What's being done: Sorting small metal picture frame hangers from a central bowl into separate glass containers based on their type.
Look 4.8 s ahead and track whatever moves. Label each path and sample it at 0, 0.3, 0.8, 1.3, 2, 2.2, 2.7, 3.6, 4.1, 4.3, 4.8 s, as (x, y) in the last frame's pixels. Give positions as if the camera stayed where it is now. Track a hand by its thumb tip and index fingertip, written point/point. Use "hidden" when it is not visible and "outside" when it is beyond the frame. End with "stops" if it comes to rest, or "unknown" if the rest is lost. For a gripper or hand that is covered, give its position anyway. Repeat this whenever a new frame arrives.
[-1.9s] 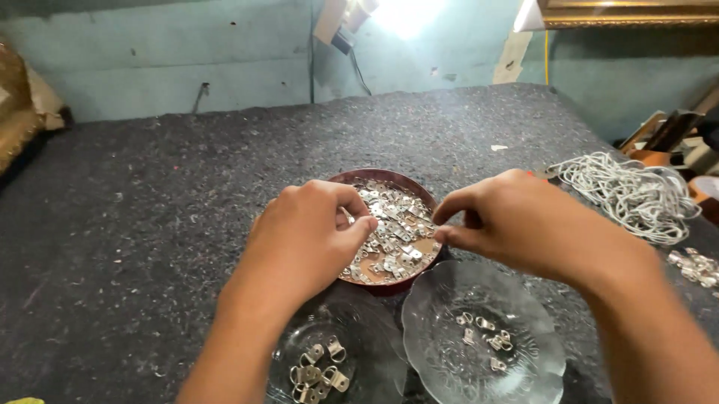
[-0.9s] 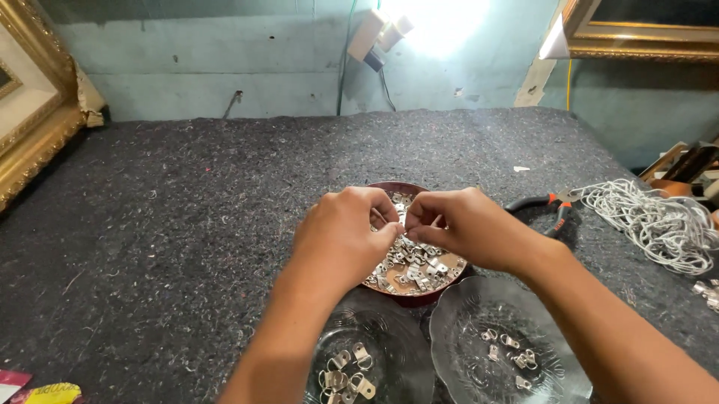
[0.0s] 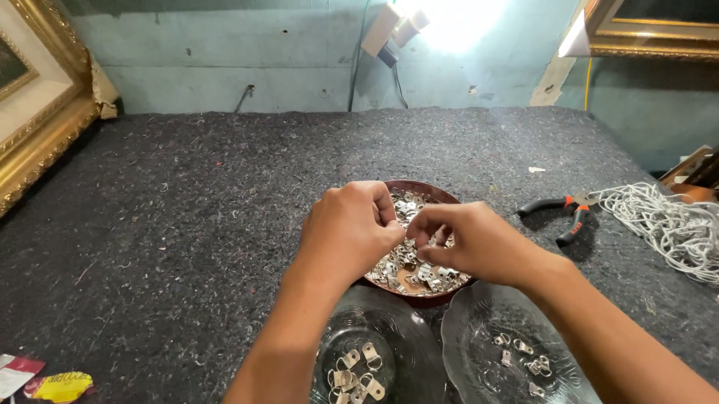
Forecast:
small metal D-ring picture hanger: hidden hidden hidden hidden (447, 206) (467, 206) (482, 213) (462, 214) stops
left hand: (391, 228)/(392, 231) (385, 230)/(390, 228) (368, 225)/(388, 217) (366, 225)/(384, 210) (432, 215)/(438, 210) (454, 205)/(459, 201) (472, 215)/(471, 207) (459, 216)/(464, 213) (450, 225)/(454, 203) (444, 229)/(449, 205) (458, 212)/(435, 191)
right hand: (428, 256)/(417, 247) (429, 273)/(418, 274) (411, 254)/(397, 248) (410, 265)/(397, 265) (465, 205)/(456, 220) (489, 201)/(480, 209) (492, 210)/(479, 215) (464, 216)/(463, 229) (462, 220)/(468, 234) (455, 221)/(466, 240) (474, 217)/(449, 205)

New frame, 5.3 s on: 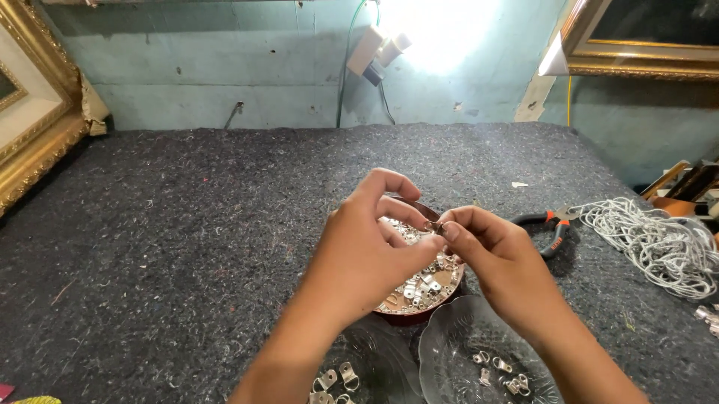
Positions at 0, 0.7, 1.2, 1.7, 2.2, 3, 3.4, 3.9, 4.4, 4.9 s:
small metal D-ring picture hanger: (435, 227) (443, 223) (441, 221) (448, 232) (438, 229) (440, 248) (446, 229) (456, 219) (458, 215) (450, 211)
left hand: (440, 242)/(418, 204) (444, 233)/(404, 193) (430, 220)/(403, 189) (445, 235)/(414, 193) (431, 223)/(414, 199) (440, 235)/(429, 208) (441, 225)/(445, 225) (448, 221)/(458, 220) (449, 214)/(458, 216) (438, 206)/(447, 198)
right hand: (447, 227)/(439, 236) (454, 224)/(452, 233) (450, 227)/(448, 234) (461, 224)/(454, 241) (439, 239)/(436, 213) (445, 260)/(448, 258) (447, 237)/(454, 236) (460, 233)/(468, 230) (463, 222)/(468, 230) (452, 226)/(463, 223)

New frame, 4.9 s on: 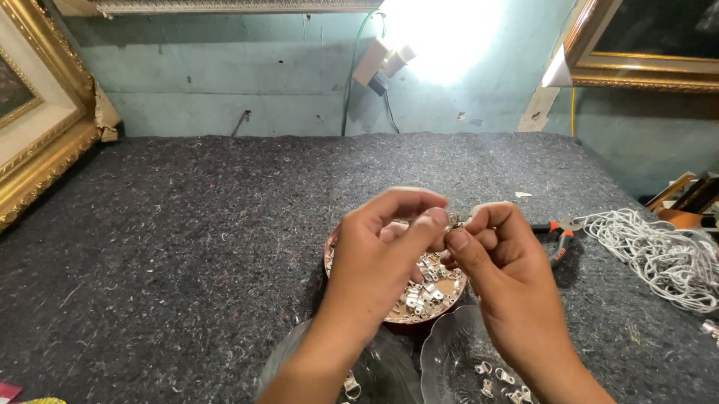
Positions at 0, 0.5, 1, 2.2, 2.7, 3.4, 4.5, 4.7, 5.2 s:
small metal D-ring picture hanger: (454, 222) (451, 222) (475, 226) (457, 242) (450, 242) (446, 249) (451, 271) (451, 270) (450, 243)
left hand: (442, 217)/(450, 209) (442, 223)/(452, 216) (459, 229)/(477, 222) (451, 232)/(453, 255) (441, 230)/(445, 257) (444, 232)/(446, 254) (448, 260)/(457, 262) (443, 262)/(448, 274) (444, 243)/(444, 261)
right hand: (456, 236)/(467, 234) (456, 233)/(446, 240) (475, 236)/(480, 245) (460, 252)/(470, 258) (451, 259)/(456, 236) (445, 265)/(458, 250) (448, 286)/(475, 240) (448, 281)/(484, 245) (450, 260)/(454, 243)

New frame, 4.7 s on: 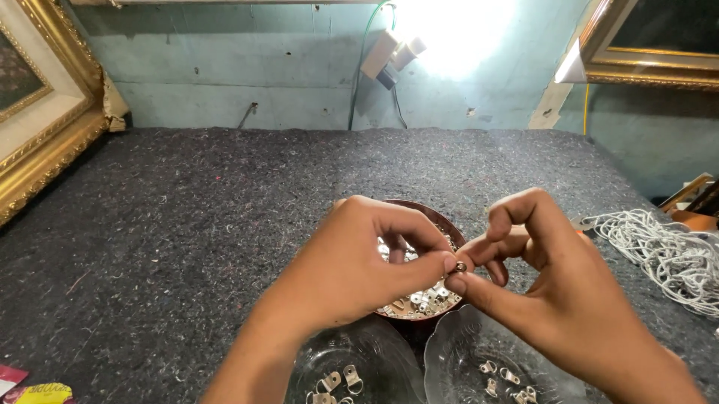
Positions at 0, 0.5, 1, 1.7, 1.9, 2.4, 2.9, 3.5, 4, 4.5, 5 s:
small metal D-ring picture hanger: (460, 267) (459, 240) (453, 252) (471, 234) (475, 228) (476, 216) (481, 216) (478, 223) (465, 223) (471, 219) (474, 221)
left hand: (452, 259)/(457, 271) (453, 239)/(453, 258) (451, 244)/(454, 265) (462, 222)/(465, 240) (468, 218)/(468, 236) (467, 216)/(475, 211) (473, 217)/(482, 214) (482, 236)/(473, 230) (459, 222)/(469, 215) (466, 224)/(472, 212) (462, 229)/(482, 219)
right hand: (456, 279)/(494, 243) (459, 257)/(464, 239) (458, 259)/(461, 257) (474, 244)/(476, 245) (474, 237)/(481, 244) (487, 227)/(474, 226) (491, 224)/(486, 235) (474, 238)/(510, 237) (463, 240)/(464, 221) (473, 226)/(468, 239) (478, 225)/(470, 242)

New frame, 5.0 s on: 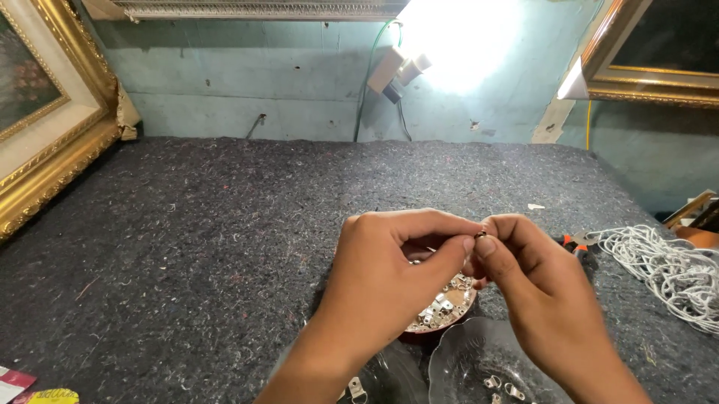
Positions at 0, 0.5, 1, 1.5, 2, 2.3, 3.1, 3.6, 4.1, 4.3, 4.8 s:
small metal D-ring picture hanger: (480, 235) (474, 237) (469, 240) (479, 245) (472, 242) (484, 250) (484, 257) (479, 254) (467, 257) (467, 260) (470, 268)
left hand: (468, 242)/(487, 232) (469, 247)/(485, 247) (462, 233)/(465, 237) (476, 242)/(474, 255) (463, 232)/(466, 242) (479, 247)/(473, 262) (463, 224)/(479, 266) (471, 245)/(472, 264) (456, 241)/(457, 272) (462, 245)/(461, 274) (466, 248)/(454, 287)
right hand: (483, 238)/(475, 255) (481, 247)/(477, 266) (463, 252)/(457, 254) (482, 253)/(481, 265) (471, 252)/(473, 259) (491, 260)/(497, 286) (493, 267)/(511, 289) (477, 261)/(479, 288) (458, 278)/(476, 237) (455, 285)/(476, 256) (453, 283)/(484, 272)

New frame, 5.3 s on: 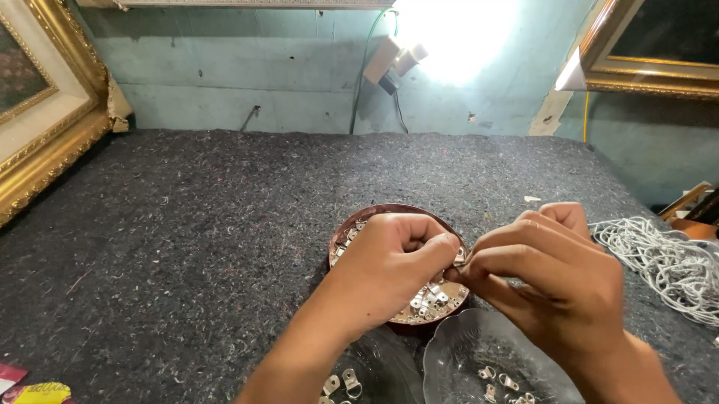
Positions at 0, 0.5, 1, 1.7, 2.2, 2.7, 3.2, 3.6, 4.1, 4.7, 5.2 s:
small metal D-ring picture hanger: (462, 263) (462, 250) (467, 235) (482, 227) (477, 225) (468, 225) (458, 241) (456, 254) (457, 250) (442, 280) (472, 258)
left hand: (450, 247)/(432, 277) (453, 249)/(455, 254) (461, 232)/(465, 235) (477, 227)/(480, 223) (473, 228)/(478, 226) (459, 217)/(464, 228) (454, 229)/(446, 269) (456, 232)/(443, 273) (453, 239)/(447, 254) (445, 271)/(430, 282) (470, 246)/(445, 269)
right hand: (453, 272)/(470, 275) (453, 268)/(466, 263) (465, 256)/(478, 239) (484, 236)/(480, 234) (477, 232)/(472, 235) (472, 235)/(465, 241) (451, 260)/(474, 219) (455, 257)/(467, 264) (448, 263)/(459, 260) (438, 287)/(450, 282) (460, 262)/(483, 252)

